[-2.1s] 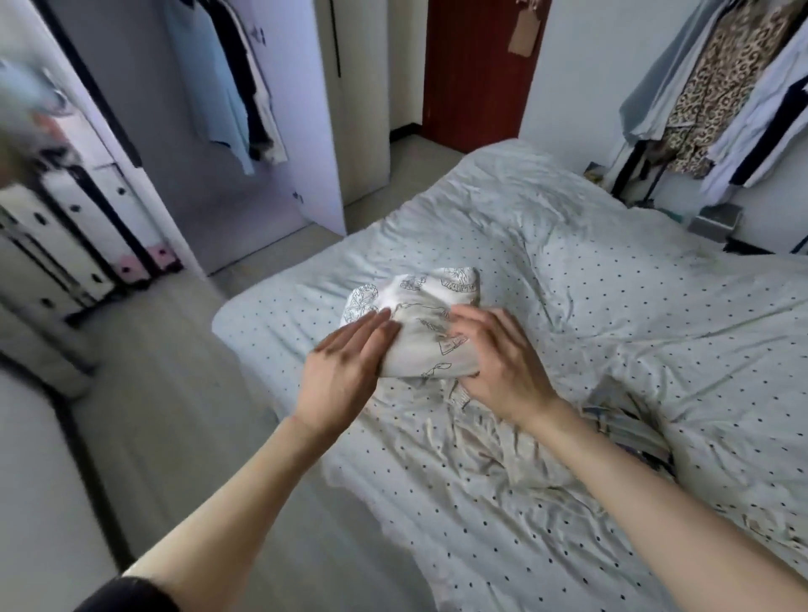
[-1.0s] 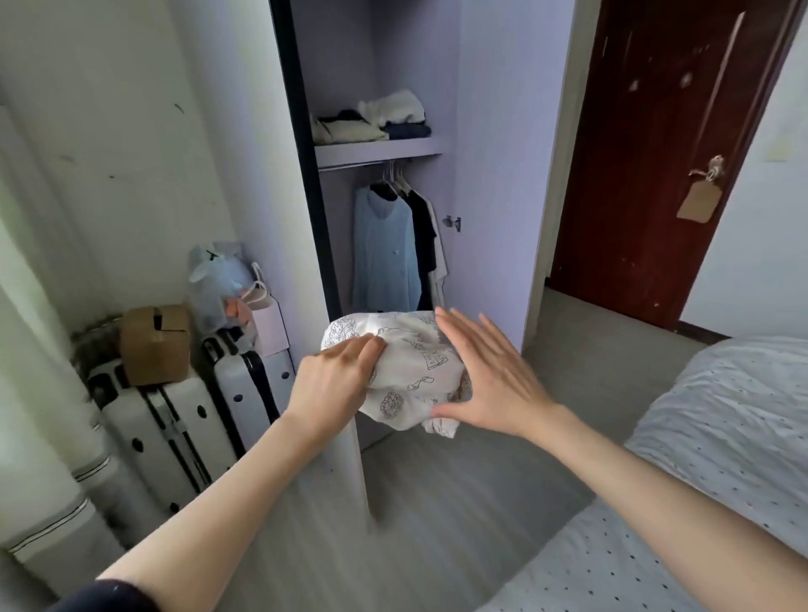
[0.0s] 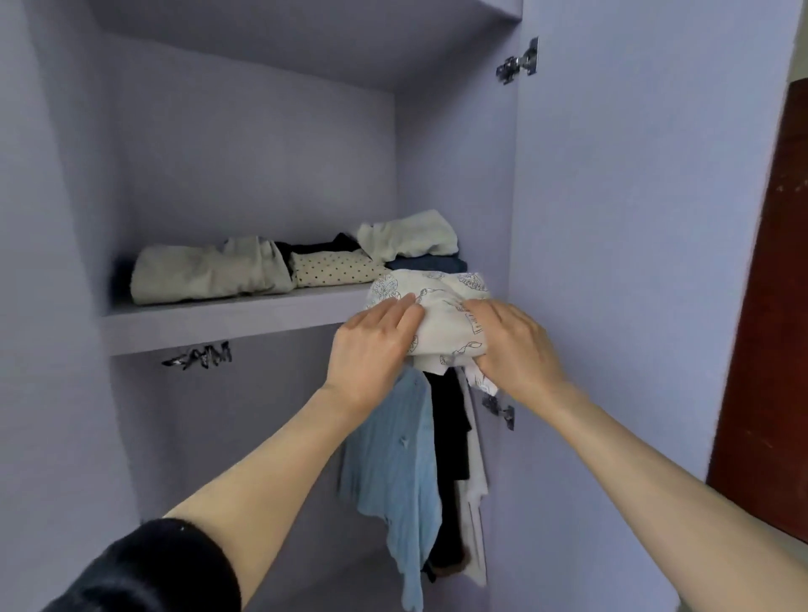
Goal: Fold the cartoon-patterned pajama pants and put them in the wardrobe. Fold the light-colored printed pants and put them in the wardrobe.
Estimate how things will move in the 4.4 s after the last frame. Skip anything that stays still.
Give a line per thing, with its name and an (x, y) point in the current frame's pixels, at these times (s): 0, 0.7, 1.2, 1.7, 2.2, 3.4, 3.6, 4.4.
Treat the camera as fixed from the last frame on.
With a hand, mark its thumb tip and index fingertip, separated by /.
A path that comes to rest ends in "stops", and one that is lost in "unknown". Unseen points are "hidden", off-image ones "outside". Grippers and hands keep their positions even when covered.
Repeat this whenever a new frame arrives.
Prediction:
white cartoon-patterned pajama pants: (436, 322) (334, 191) (341, 240) (343, 238) (368, 237) hidden hidden hidden
left hand: (379, 360)/(408, 326) (298, 215)/(308, 187) (339, 241)/(332, 228) (334, 238)/(333, 239) (309, 303)/(297, 283) unknown
right hand: (487, 357)/(470, 313) (364, 200)/(352, 186) (346, 240)/(336, 236) (346, 242)/(340, 231) (326, 305)/(309, 289) unknown

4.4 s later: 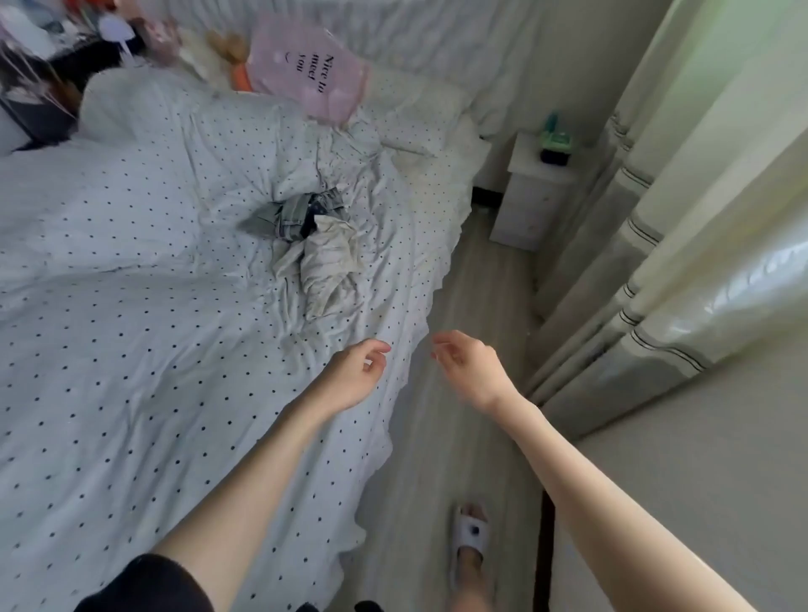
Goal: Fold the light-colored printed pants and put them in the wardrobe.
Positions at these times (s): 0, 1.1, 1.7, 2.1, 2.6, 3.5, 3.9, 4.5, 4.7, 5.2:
cream printed pants: (324, 268) (324, 268) (318, 251) (289, 193) (286, 106) outside outside (280, 37) (303, 83) (326, 112)
left hand: (380, 354)/(390, 344) (327, 298)/(323, 286) (300, 254)/(302, 251) (256, 127)/(265, 122) (193, 7)/(190, 8) outside outside outside (217, 4)/outside (271, 48)/(272, 54)
right hand: (442, 347)/(429, 338) (356, 254)/(340, 253) (332, 252)/(315, 247) (292, 170)/(288, 171) (280, 16)/(271, 20) outside outside outside outside (282, 27)/(292, 29)

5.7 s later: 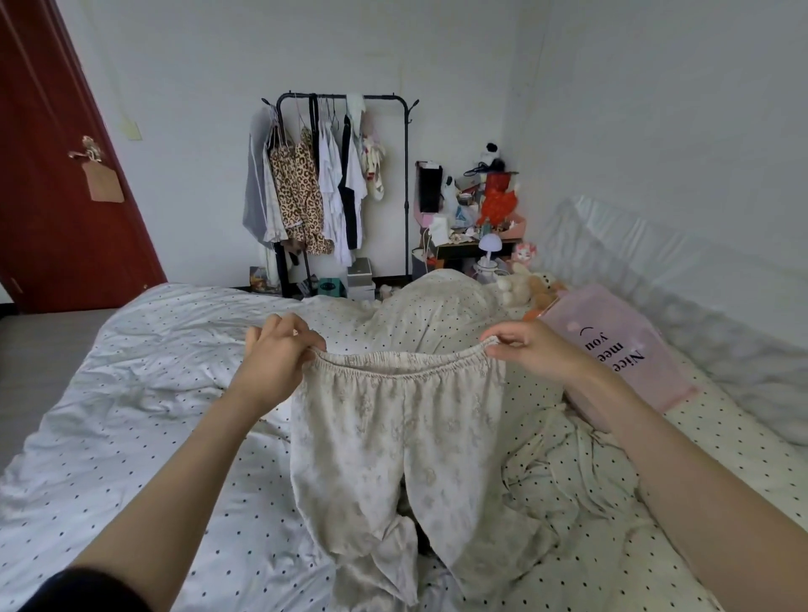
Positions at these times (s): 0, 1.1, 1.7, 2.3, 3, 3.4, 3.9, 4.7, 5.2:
cream printed pants: (404, 464) (403, 497) (404, 504) (411, 494) (458, 163) outside (705, 15) (73, 491) (69, 549)
left hand: (302, 346)/(320, 343) (366, 369)/(370, 353) (382, 372)/(381, 367) (387, 394)/(380, 385) outside outside outside outside outside
right hand: (481, 349)/(470, 341) (400, 371)/(389, 359) (399, 365)/(404, 352) (441, 335)/(436, 324) outside outside outside outside/(5, 328) outside

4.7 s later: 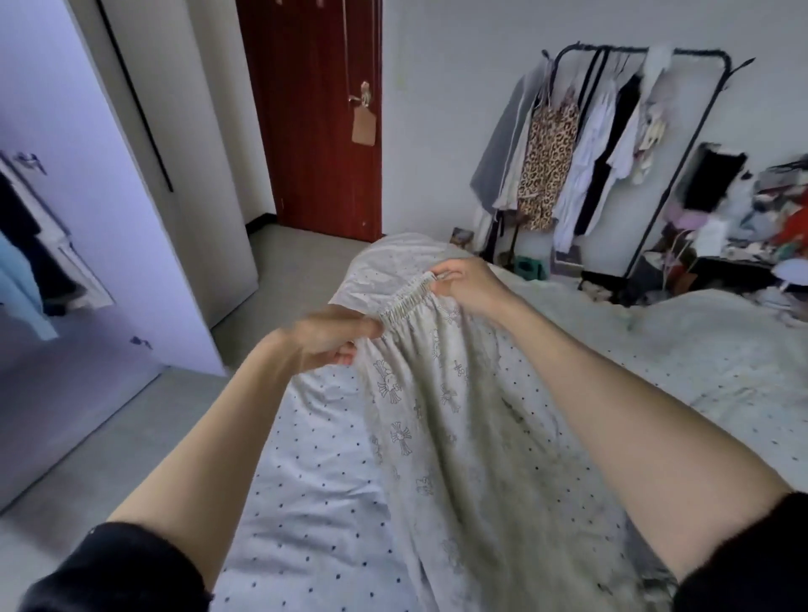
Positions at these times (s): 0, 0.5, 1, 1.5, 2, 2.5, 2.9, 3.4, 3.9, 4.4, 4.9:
cream printed pants: (486, 473) (374, 475) (413, 520) (433, 547) (491, 606) outside outside (501, 601) (439, 550) (437, 554) (402, 513)
left hand: (381, 337)/(380, 335) (269, 392)/(265, 396) (378, 509)/(374, 475) outside outside outside outside outside outside outside (440, 593)/(443, 577)
right hand: (433, 290)/(428, 275) (331, 352)/(330, 340) (400, 546)/(404, 513) outside outside outside outside outside outside outside outside/(500, 577)

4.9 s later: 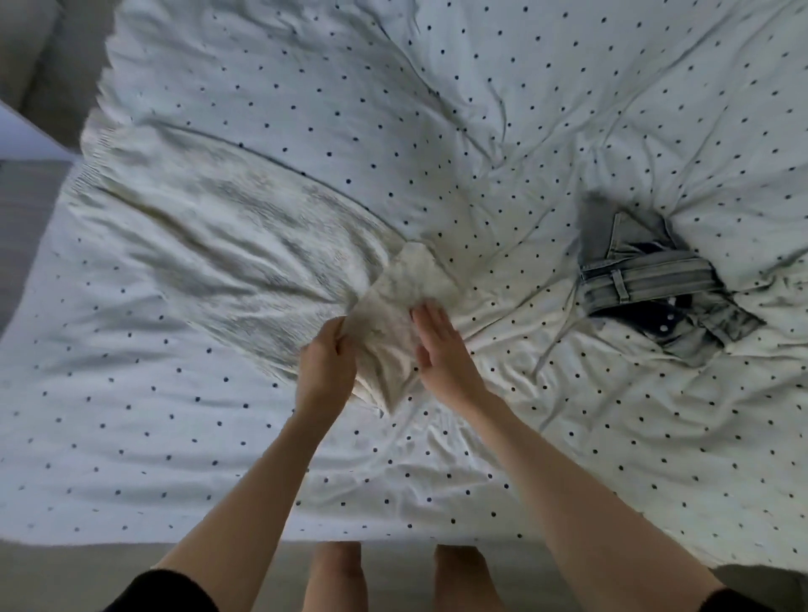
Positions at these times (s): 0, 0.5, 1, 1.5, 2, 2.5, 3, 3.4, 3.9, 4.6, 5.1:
cream printed pants: (271, 259) (255, 257) (267, 258) (274, 259) (217, 228) (200, 226) (212, 218) (208, 248) (183, 237) (162, 232) (149, 199)
left hand: (338, 334)/(345, 317) (310, 348)/(336, 316) (365, 322)/(370, 285) (364, 330)/(372, 291) (270, 266)/(295, 262) (186, 289)/(184, 258) (291, 324)/(261, 267) (228, 359)/(269, 315) (98, 292)/(81, 236) (155, 292)/(149, 297) (183, 256)/(122, 204)
right hand: (419, 340)/(417, 302) (417, 330)/(440, 323) (416, 358)/(414, 353) (408, 337)/(407, 338) (316, 240)/(326, 239) (314, 261)/(317, 233) (354, 265)/(306, 230) (329, 277)/(305, 285) (226, 193)/(233, 195) (234, 231)/(231, 231) (148, 158)/(143, 138)

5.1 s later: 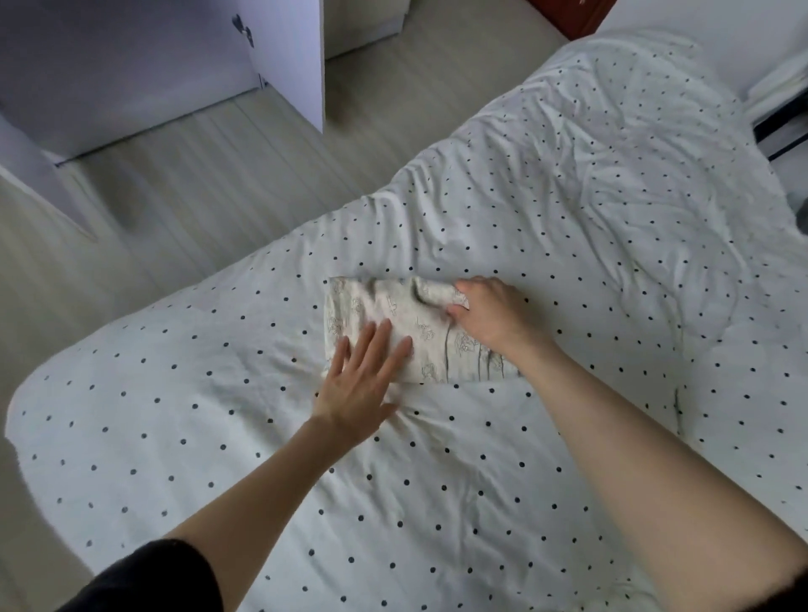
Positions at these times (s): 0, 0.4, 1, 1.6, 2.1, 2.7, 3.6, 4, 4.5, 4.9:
cream printed pants: (419, 332) (421, 323) (419, 356) (125, 399) hidden hidden hidden hidden hidden hidden
left hand: (399, 394)/(404, 330) (376, 347)/(400, 300) (401, 362)/(396, 316) outside unknown
right hand: (450, 305)/(453, 279) (418, 380)/(431, 301) (420, 374)/(435, 326) (212, 364)/(195, 350) unknown

